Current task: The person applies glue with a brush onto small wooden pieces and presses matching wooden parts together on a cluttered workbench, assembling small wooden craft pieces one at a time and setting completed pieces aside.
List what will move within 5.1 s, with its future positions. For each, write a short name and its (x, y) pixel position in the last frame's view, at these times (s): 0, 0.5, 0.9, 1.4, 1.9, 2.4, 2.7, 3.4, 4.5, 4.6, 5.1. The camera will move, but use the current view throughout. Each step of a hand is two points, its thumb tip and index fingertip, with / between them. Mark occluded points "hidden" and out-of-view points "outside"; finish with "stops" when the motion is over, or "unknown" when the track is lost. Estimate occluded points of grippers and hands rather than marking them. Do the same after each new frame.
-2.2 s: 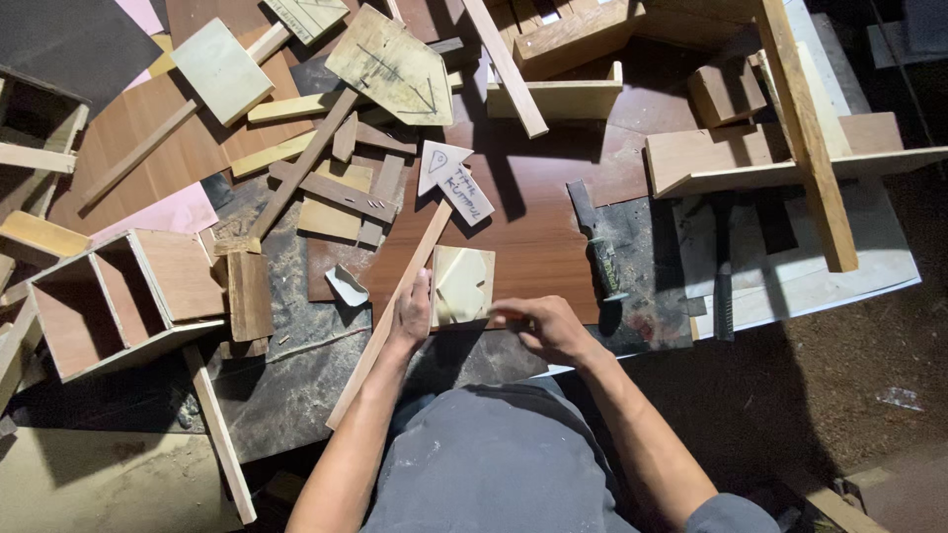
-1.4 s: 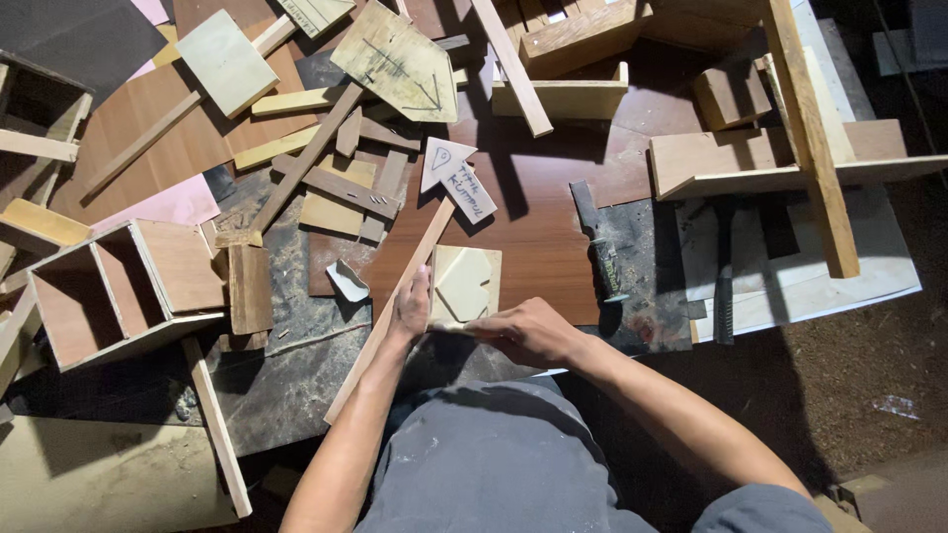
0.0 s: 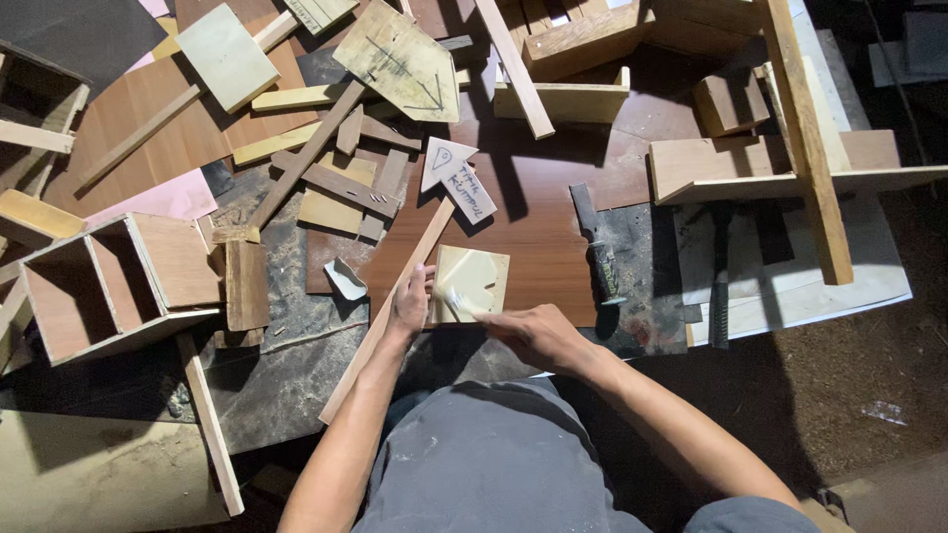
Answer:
square wooden plaque with heart: (471, 284) (472, 285) (470, 282) (469, 284) (469, 298) (468, 304) (472, 302) (472, 299) (465, 307) stops
paintbrush with orange-tipped handle: (480, 314) (488, 328) (490, 270) (502, 250) (489, 260) (488, 261) (512, 265) (505, 271) (494, 304) (507, 300) (517, 291)
left hand: (419, 259)/(444, 262) (416, 260)/(443, 263) (434, 273)/(440, 264) (423, 270)/(440, 261) (447, 288)/(437, 277) (430, 286)/(430, 289) (433, 288)/(434, 293) (436, 285)/(437, 287) (428, 277)/(427, 294) (427, 279)/(425, 301) (423, 286)/(421, 304)
right hand: (495, 337)/(477, 319) (496, 344)/(482, 332) (504, 278)/(505, 271) (507, 248)/(510, 256) (512, 253)/(512, 266) (515, 259)/(520, 273) (523, 259)/(535, 261) (522, 268)/(536, 265) (509, 302)/(521, 310) (524, 292)/(541, 290) (533, 285)/(546, 287)

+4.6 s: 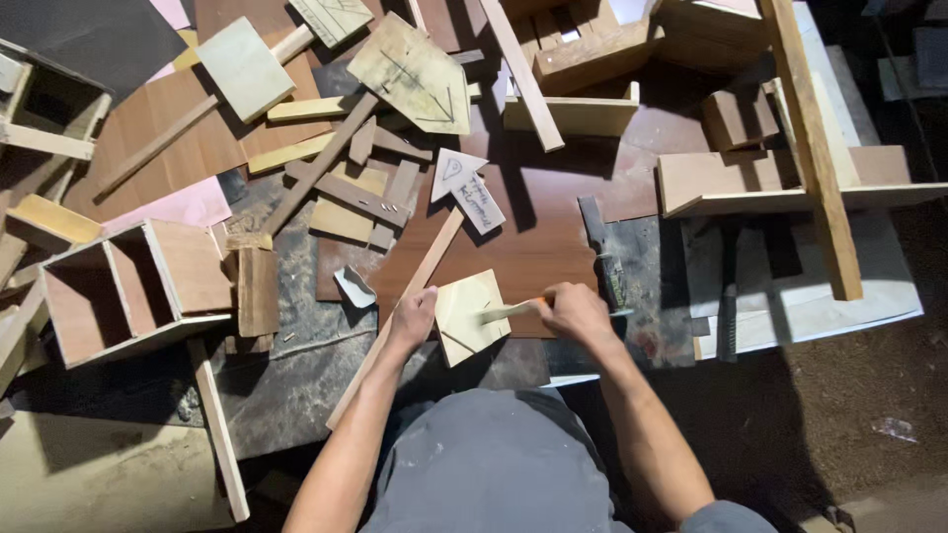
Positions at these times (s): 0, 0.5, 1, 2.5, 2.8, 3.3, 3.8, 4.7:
square wooden plaque with heart: (472, 315) (472, 312) (472, 313) (462, 274) (458, 276) (458, 281) (463, 278) (455, 283)
paintbrush with orange-tipped handle: (514, 309) (524, 301) (539, 311) (510, 278) (502, 276) (525, 262) (520, 251) (505, 273)
left hand: (434, 287)/(432, 309) (430, 294)/(427, 313) (429, 293)/(434, 310) (435, 302)/(436, 290) stops
right hand: (531, 302)/(547, 300) (540, 295)/(553, 297) (548, 303)/(564, 308) (535, 279)/(541, 297) (524, 275)/(525, 295) (542, 270)/(534, 287) (540, 264)/(535, 283) (527, 281)/(520, 299)

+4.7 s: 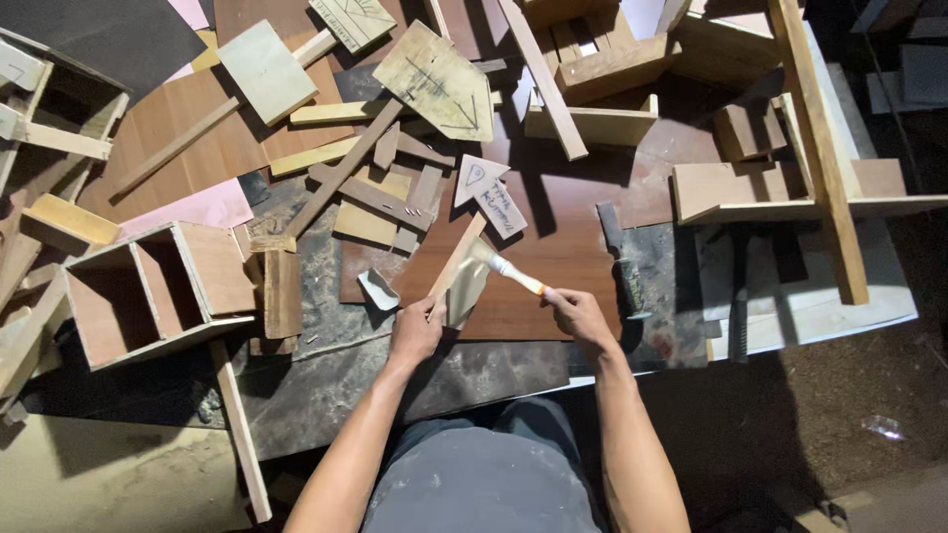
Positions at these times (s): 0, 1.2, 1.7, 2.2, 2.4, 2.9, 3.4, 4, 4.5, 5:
square wooden plaque with heart: (467, 286) (469, 279) (471, 280) (497, 279) (505, 280) (506, 280) (509, 280) (508, 279) (505, 279) (498, 281)
paintbrush with orange-tipped handle: (518, 277) (524, 284) (519, 285) (540, 305) (542, 311) (515, 303) (515, 299) (534, 281) (534, 296) (614, 266)
left hand: (442, 305)/(441, 297) (448, 300)/(450, 301) (446, 310)/(450, 296) (468, 311)/(463, 277) (472, 319)/(483, 281) (475, 339)/(486, 290) (480, 338)/(488, 291) (478, 336)/(488, 290) (477, 338)/(485, 290) (473, 340)/(477, 292)
right hand: (540, 284)/(533, 302) (547, 283)/(544, 304) (542, 279)/(544, 306) (561, 314)/(563, 324) (552, 318)/(556, 299) (520, 305)/(513, 286) (515, 300)/(513, 278) (532, 279)/(539, 259) (527, 296)/(535, 270) (582, 270)/(617, 229)

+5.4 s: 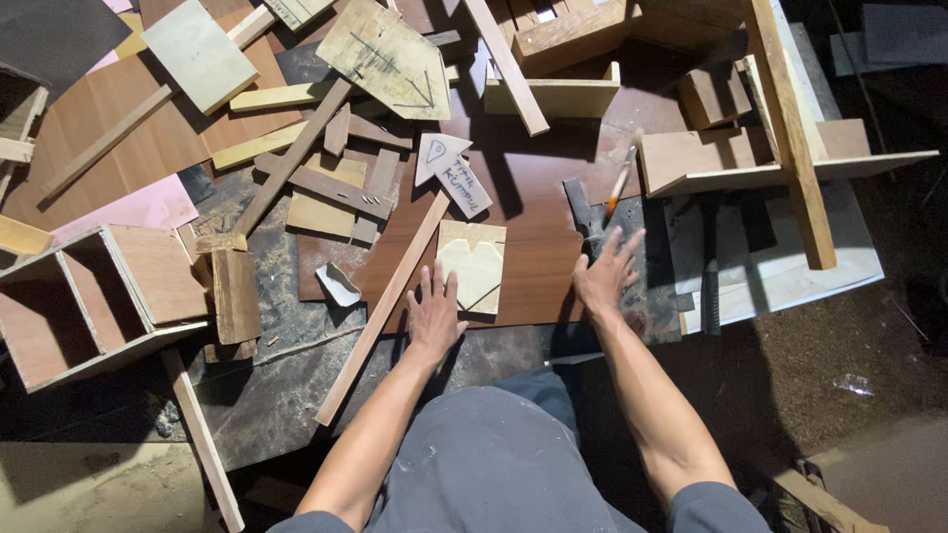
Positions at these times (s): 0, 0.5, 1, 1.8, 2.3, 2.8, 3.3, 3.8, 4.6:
square wooden plaque with heart: (470, 266) (477, 257) (480, 266) (475, 284) stops
chisel with dark handle: (591, 237) (575, 261) (541, 292) (537, 308) (517, 293) (525, 291) (555, 255) stops
curled piece of sandpaper: (338, 286) (338, 286) (338, 286) (338, 286) (338, 286) (338, 286) (342, 284) (347, 271) (456, 294)
left hand: (465, 325)/(451, 269) (481, 296)/(474, 266) (454, 266)/(435, 240) (475, 319)/(478, 271) (475, 320)/(479, 271) (478, 321)/(480, 274) (324, 267)/(306, 275) (345, 260)/(341, 263) (456, 291)/(453, 283)
right hand: (582, 249)/(626, 216) (560, 275)/(582, 268) (542, 318)/(557, 301) (539, 334)/(553, 313) (528, 319)/(536, 298) (538, 313)/(548, 290) (539, 281)/(561, 251) (500, 326)/(506, 288) (466, 331)/(453, 274)

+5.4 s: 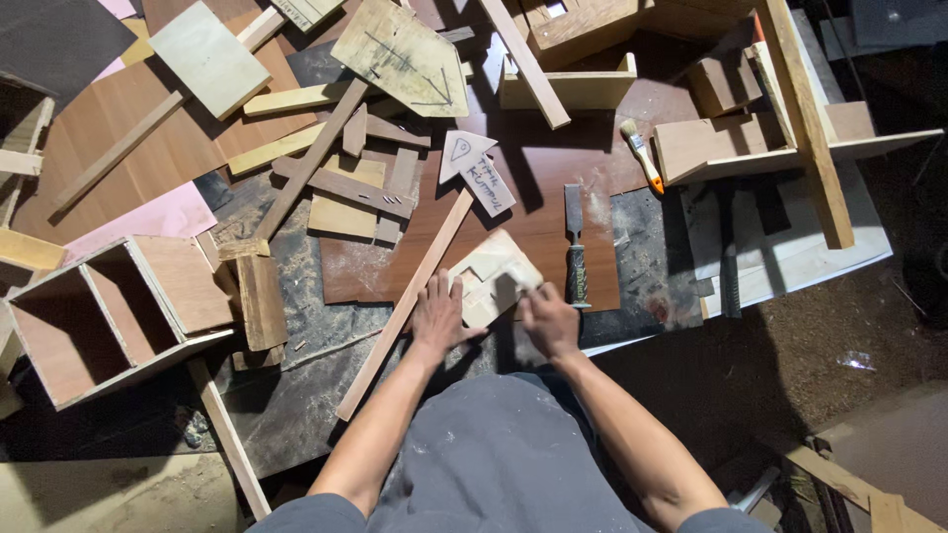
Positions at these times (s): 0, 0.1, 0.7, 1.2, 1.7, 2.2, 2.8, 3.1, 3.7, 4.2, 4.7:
curled piece of sandpaper: (520, 280) (543, 258) (490, 241) (493, 272) (492, 265) (495, 261) (505, 268) (503, 226) (496, 289) (499, 240) (511, 251)
left hand: (482, 333)/(455, 274) (491, 327)/(453, 278) (464, 318)/(473, 280) (468, 301)/(479, 276) stops
right hand: (519, 294)/(518, 283) (535, 275)/(538, 271) (492, 257)/(485, 239) (500, 298)/(491, 266) (489, 290)/(476, 265) (488, 276)/(483, 254) (513, 277)/(490, 250) (497, 243)/(486, 217) (498, 309)/(483, 279) (489, 265)/(482, 239) (506, 267)/(495, 233)

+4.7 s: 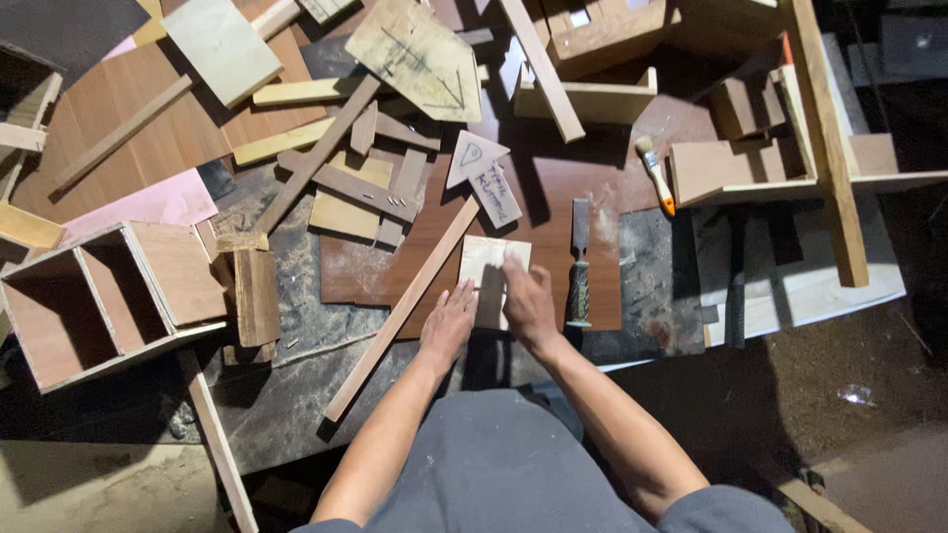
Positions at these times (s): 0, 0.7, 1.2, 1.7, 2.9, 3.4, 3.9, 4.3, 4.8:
square wooden plaque with heart: (493, 281) (495, 288) (492, 276) (492, 278) (492, 289) (500, 304) (495, 302) (489, 302) (479, 302)
curled piece of sandpaper: (514, 259) (503, 273) (497, 296) (497, 276) (484, 273) (497, 308) (475, 275) (483, 298) (488, 315)
left hand: (468, 307)/(479, 283) (469, 316)/(479, 291) (475, 312)/(482, 282) (477, 321)/(481, 287) (485, 314)/(482, 306) (484, 292)/(510, 285) (469, 287)/(476, 275) (472, 298)/(478, 290) (476, 314)/(483, 309)
right hand: (508, 275)/(499, 239) (481, 295)/(483, 267) (488, 324)/(484, 295) (505, 314)/(494, 267) (479, 295)/(473, 260) (519, 319)/(547, 301) (520, 315)/(542, 310) (516, 315)/(539, 309) (508, 312)/(530, 304)

